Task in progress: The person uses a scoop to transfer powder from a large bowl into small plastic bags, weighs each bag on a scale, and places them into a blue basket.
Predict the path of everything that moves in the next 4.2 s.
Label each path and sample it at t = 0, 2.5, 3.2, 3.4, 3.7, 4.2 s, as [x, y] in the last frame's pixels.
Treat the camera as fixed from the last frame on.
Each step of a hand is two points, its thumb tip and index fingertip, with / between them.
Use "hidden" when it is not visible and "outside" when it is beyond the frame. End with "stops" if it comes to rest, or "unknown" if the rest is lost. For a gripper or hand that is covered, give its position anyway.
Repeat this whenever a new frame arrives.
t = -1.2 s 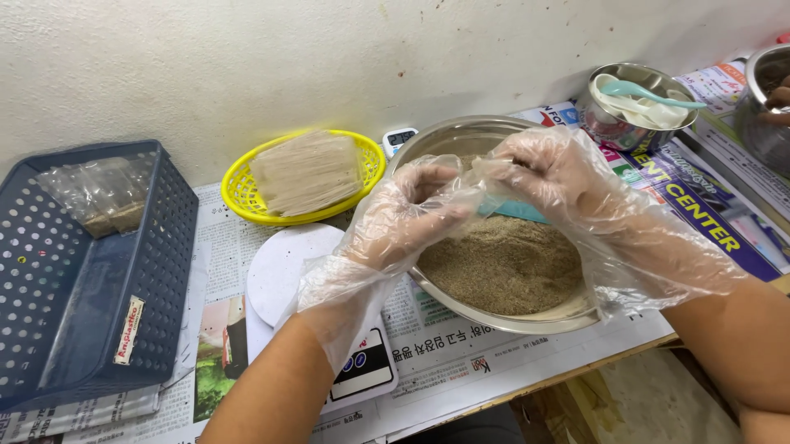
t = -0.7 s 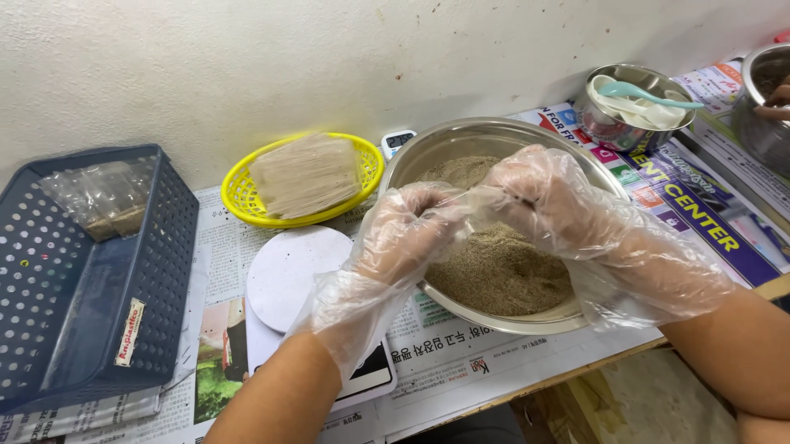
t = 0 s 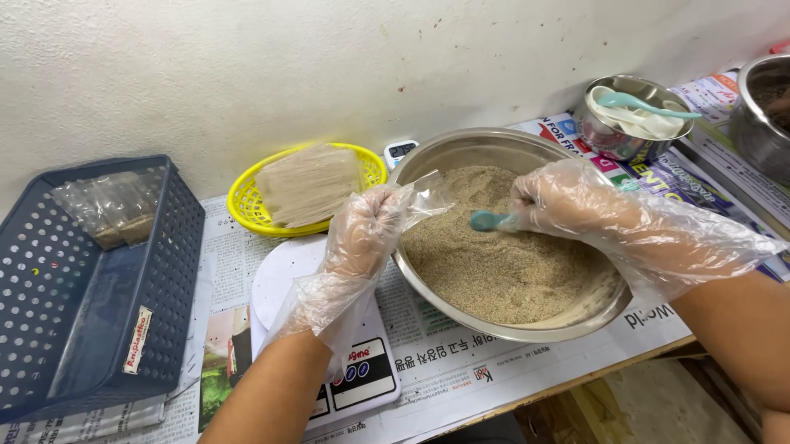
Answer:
teal measuring scoop: [497, 222] [507, 177] [494, 175] [488, 176] [474, 183] [490, 145]
small clear plastic bag: [417, 201] [454, 198] [467, 211] [471, 214] [467, 212] [435, 201]
left hand: [406, 192]/[409, 211] [449, 173]/[452, 201] [483, 186]/[480, 197] [475, 217]/[495, 193] [472, 242]/[487, 194] [452, 230]/[447, 198]
right hand: [508, 219]/[531, 212] [524, 173]/[516, 169] [514, 166]/[523, 157] [518, 157]/[526, 149] [502, 159]/[501, 160] [513, 132]/[522, 121]

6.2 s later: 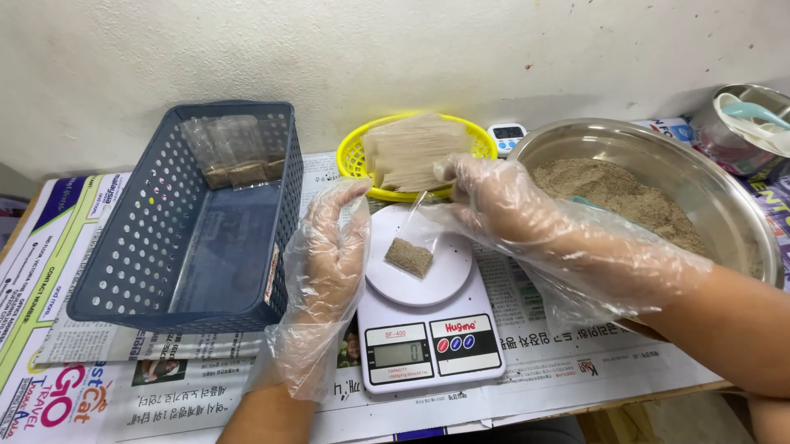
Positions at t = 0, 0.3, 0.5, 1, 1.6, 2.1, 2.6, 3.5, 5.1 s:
small clear plastic bag: [415, 241] [417, 244] [417, 244] [419, 243] [424, 254] [421, 254] [426, 250] [438, 239] [216, 170]
left hand: [360, 209]/[368, 176] [364, 212]/[377, 186] [367, 212]/[380, 186] [400, 250]/[385, 184] [401, 248]/[389, 186] [402, 265]/[379, 177] [419, 276]/[396, 191] [427, 243]/[402, 184] [354, 246]/[374, 243]
right hand: [452, 205]/[437, 183] [463, 206]/[459, 188] [464, 206]/[466, 189] [462, 217]/[462, 195] [467, 206]/[464, 192] [464, 220]/[460, 205] [445, 230]/[453, 207] [435, 212]/[437, 183] [199, 150]/[218, 127]

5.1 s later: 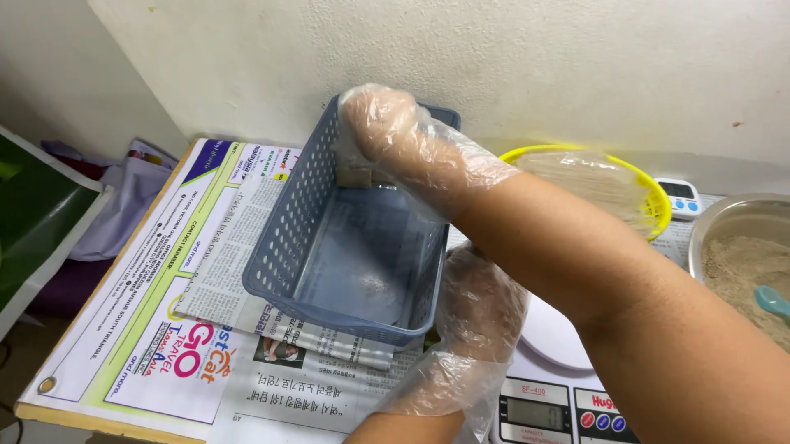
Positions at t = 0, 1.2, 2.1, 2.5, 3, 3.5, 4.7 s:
small clear plastic bag: [355, 163] [371, 157] stops
small clear plastic bag: hidden hidden hidden hidden [590, 194] [778, 298] outside
left hand: [485, 275]/[506, 276] [591, 234]/[577, 218] [628, 237]/[610, 208] [591, 211]/[578, 219] [616, 200]/[594, 205] [751, 271]/[724, 312] [788, 323]/[785, 311]
right hand: [350, 141]/[369, 122] [690, 407]/[752, 308] [681, 407]/[745, 303] [685, 407]/[744, 308] [683, 404]/[742, 308] [751, 372]/outside outside

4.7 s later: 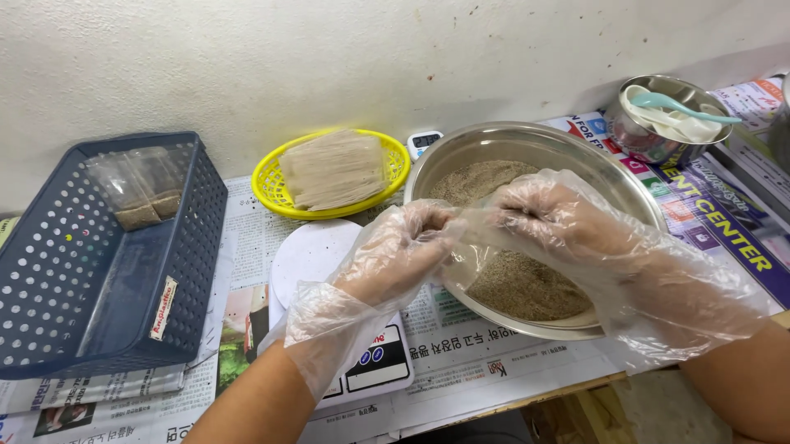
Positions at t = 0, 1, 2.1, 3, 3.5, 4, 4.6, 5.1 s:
teal measuring scoop: hidden hidden [500, 195] [504, 224] [504, 224] [497, 220] [492, 217] [502, 172]
small clear plastic bag: [467, 247] [485, 230] [419, 218] [465, 201] [467, 196] [466, 197] [427, 205] [415, 200]
left hand: [453, 237]/[461, 226] [489, 234]/[472, 217] [407, 222]/[407, 242] [453, 202]/[460, 183] [475, 193]/[453, 185] [454, 203]/[453, 179] [424, 190]/[428, 200] [411, 170]/[406, 205]
right hand: [501, 220]/[492, 223] [506, 230]/[514, 236] [532, 186]/[529, 193] [486, 134]/[500, 130] [505, 163]/[487, 173] [488, 201]/[478, 211] [508, 234]/[518, 226] [519, 175]/[513, 181]

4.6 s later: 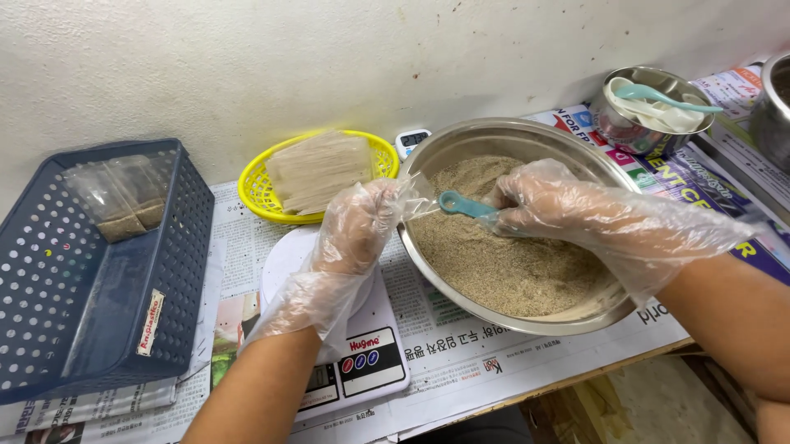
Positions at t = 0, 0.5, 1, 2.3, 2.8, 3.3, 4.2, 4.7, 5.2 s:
teal measuring scoop: [476, 210] [483, 164] [494, 194] [518, 160] [503, 170] [489, 176] [503, 212] stops
small clear plastic bag: [412, 200] [400, 196] [426, 192] [466, 176] [480, 187] [473, 213] [440, 201] [367, 210] [300, 230]
left hand: [409, 185]/[413, 195] [393, 166]/[391, 201] [419, 169]/[414, 197] [433, 189]/[460, 157] [484, 200]/[489, 163] [471, 207]/[487, 165] [446, 180]/[428, 154] [377, 227]/[354, 181] [337, 259]/[324, 225]
right hand: [494, 226]/[504, 218] [502, 167]/[496, 173] [511, 186]/[507, 193] [544, 154]/[545, 138] [528, 138]/[521, 153] [527, 160]/[501, 135] [477, 164]/[476, 167] [347, 200]/[332, 203] [298, 207]/[283, 205]

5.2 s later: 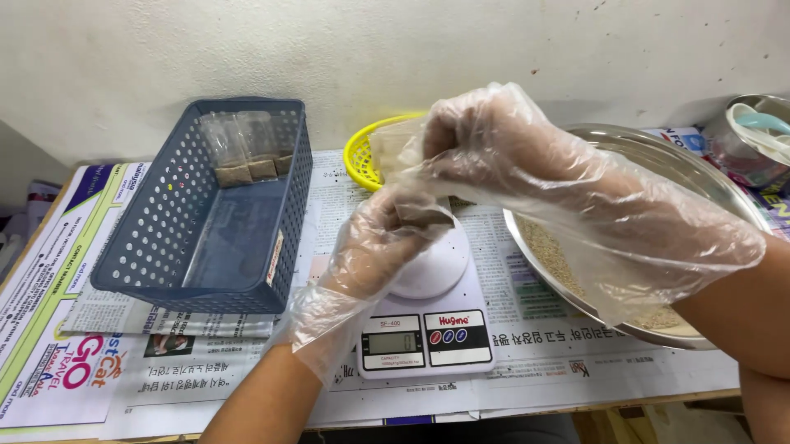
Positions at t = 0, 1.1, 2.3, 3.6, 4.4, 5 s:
small clear plastic bag: [422, 200] [418, 242] [415, 251] [363, 218] [371, 238] [337, 195]
left hand: [448, 233]/[438, 200] [358, 222]/[370, 199] [403, 272]/[400, 258] [392, 231]/[372, 212] [392, 253]/[386, 226] [372, 212]/[351, 197]
right hand: [434, 177]/[422, 172] [464, 202]/[466, 186] [428, 220]/[436, 210] [367, 160]/[373, 181] [374, 183]/[375, 161] [343, 166]/[342, 162]

